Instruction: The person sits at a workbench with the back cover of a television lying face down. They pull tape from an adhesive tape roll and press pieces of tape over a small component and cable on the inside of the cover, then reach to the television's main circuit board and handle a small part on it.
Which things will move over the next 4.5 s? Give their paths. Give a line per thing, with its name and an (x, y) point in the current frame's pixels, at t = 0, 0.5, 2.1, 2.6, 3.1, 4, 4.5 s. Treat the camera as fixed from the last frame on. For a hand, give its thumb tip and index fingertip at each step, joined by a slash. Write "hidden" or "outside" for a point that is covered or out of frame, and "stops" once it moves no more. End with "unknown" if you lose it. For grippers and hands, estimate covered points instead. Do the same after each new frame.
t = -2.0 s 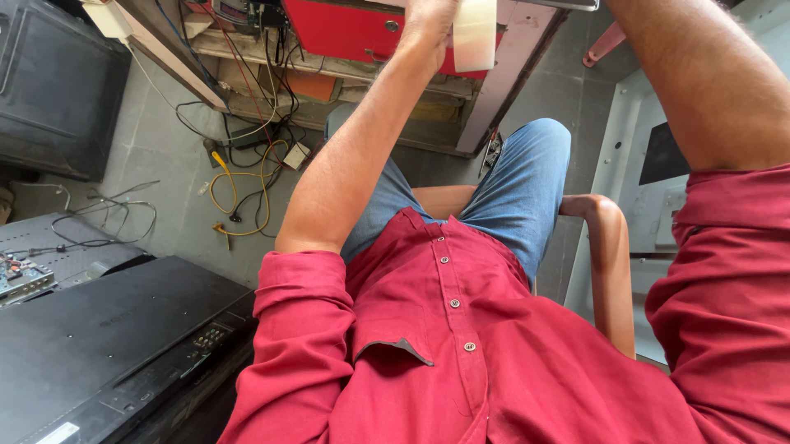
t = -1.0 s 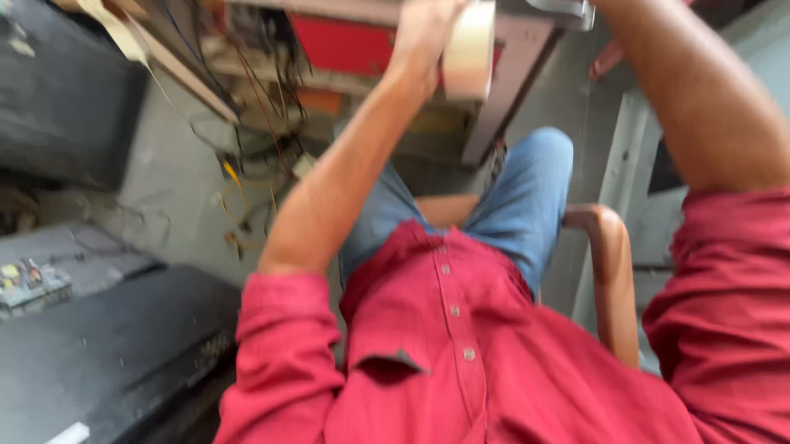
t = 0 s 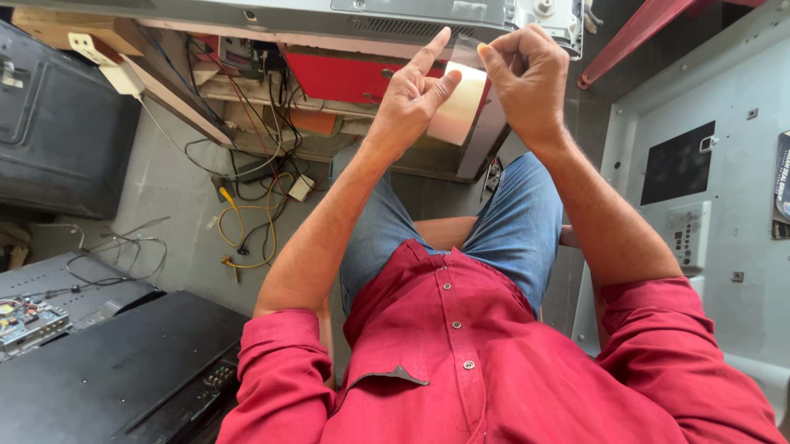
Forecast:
roll of clear adhesive tape: (458, 105) (455, 96) (485, 96) (506, 10) outside hidden hidden
left hand: (453, 82)/(439, 40) (441, 83)/(452, 46) (453, 50)/(468, 47) (437, 56)/(436, 39) (431, 1)/outside (468, 5)/(467, 9) outside/(459, 3)
right hand: (484, 47)/(493, 56) (482, 59)/(486, 62) (506, 69)/(510, 54) unknown

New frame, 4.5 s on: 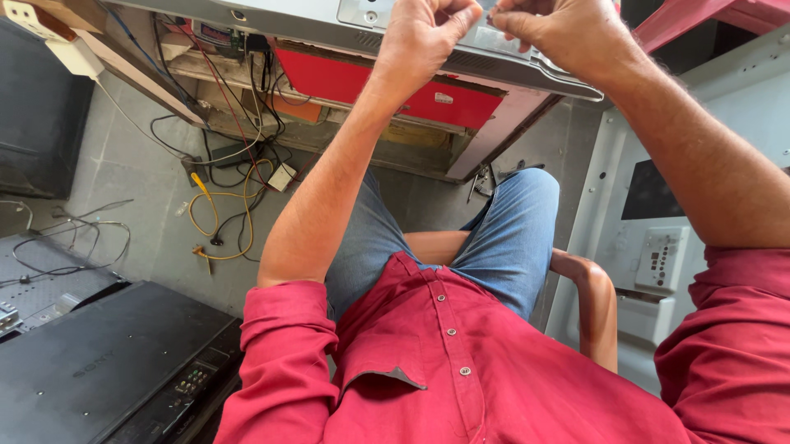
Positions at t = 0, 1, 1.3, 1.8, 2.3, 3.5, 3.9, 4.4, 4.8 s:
left hand: (478, 7)/(476, 16) (453, 63)/(459, 41) (453, 63)/(460, 39) (451, 62)/(458, 38) (448, 60)/(456, 35) (438, 59)/(449, 37) stops
right hand: (496, 19)/(498, 13) (486, 31)/(495, 26) (483, 30)/(491, 25) (490, 32)/(489, 26) (498, 34)/(484, 25) (489, 30)/(491, 22) (499, 26)/(497, 18) (508, 31)/(501, 20) (520, 28)/(520, 23)

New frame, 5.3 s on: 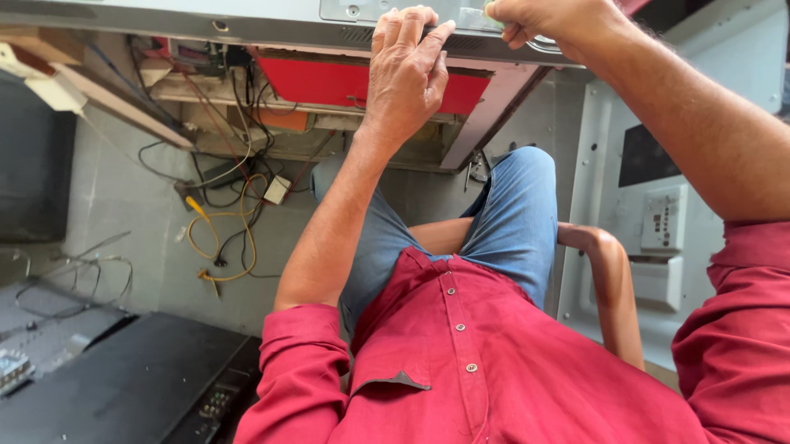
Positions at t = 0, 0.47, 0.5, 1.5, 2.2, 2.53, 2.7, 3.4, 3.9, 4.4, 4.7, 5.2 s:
left hand: (441, 54)/(448, 22) (450, 65)/(460, 24) (451, 65)/(461, 24) (462, 63)/(472, 23) (462, 60)/(471, 20) (464, 61)/(474, 20) (462, 60)/(473, 21) (459, 60)/(468, 23) (455, 48)/(459, 25) (449, 51)/(457, 30) stops

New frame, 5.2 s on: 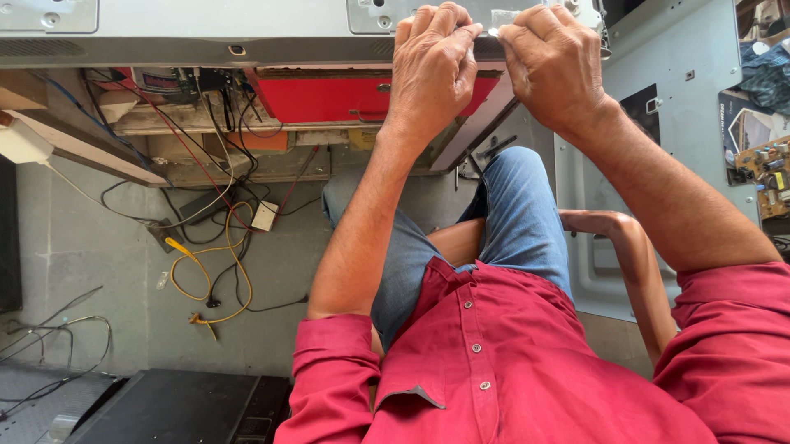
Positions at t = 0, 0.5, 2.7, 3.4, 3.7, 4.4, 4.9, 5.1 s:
left hand: (469, 49)/(477, 27) (469, 46)/(477, 25) (472, 29)/(473, 15) (476, 27)/(474, 14) (475, 22)/(474, 11) (476, 23)/(477, 7) (493, 11)/(485, 6) (504, 2)/outside

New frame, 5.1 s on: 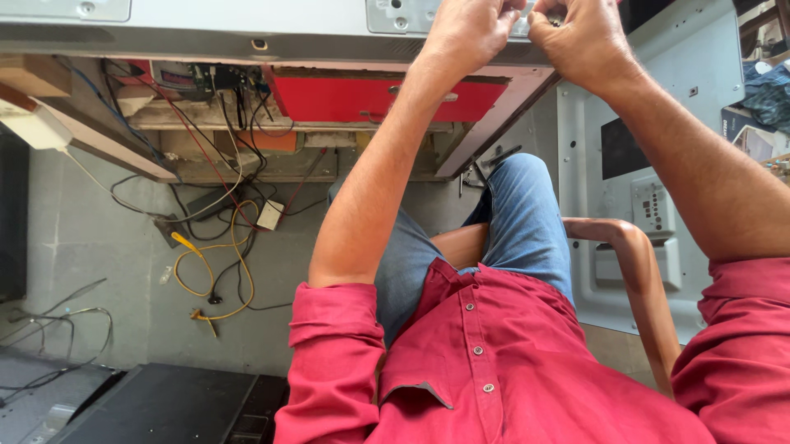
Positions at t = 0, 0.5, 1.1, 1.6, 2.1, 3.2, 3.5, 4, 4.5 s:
left hand: (518, 10)/(514, 4) (519, 5)/outside outside unknown
right hand: (532, 19)/(542, 21) (537, 14)/(539, 23) outside outside outside outside outside outside outside

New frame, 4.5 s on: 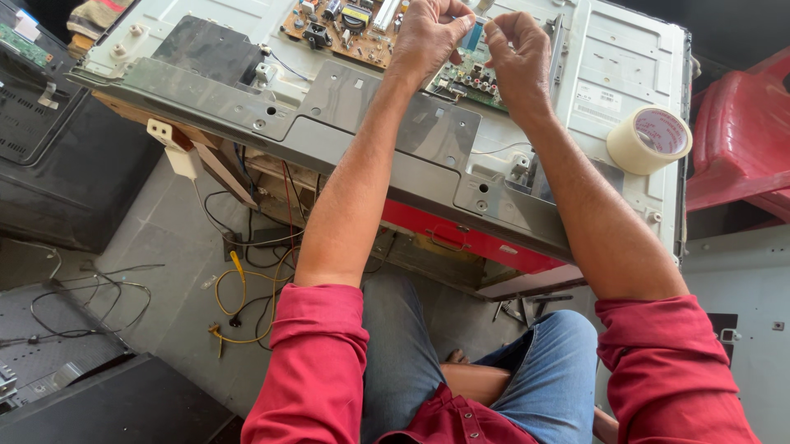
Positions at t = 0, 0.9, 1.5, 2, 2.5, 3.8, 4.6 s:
right hand: (488, 20)/(487, 29) (488, 28)/(490, 32) (482, 30)/(483, 33) (482, 30)/(478, 30) (498, 27)/(494, 16) (486, 33)/(473, 35) (502, 28)/(497, 34)

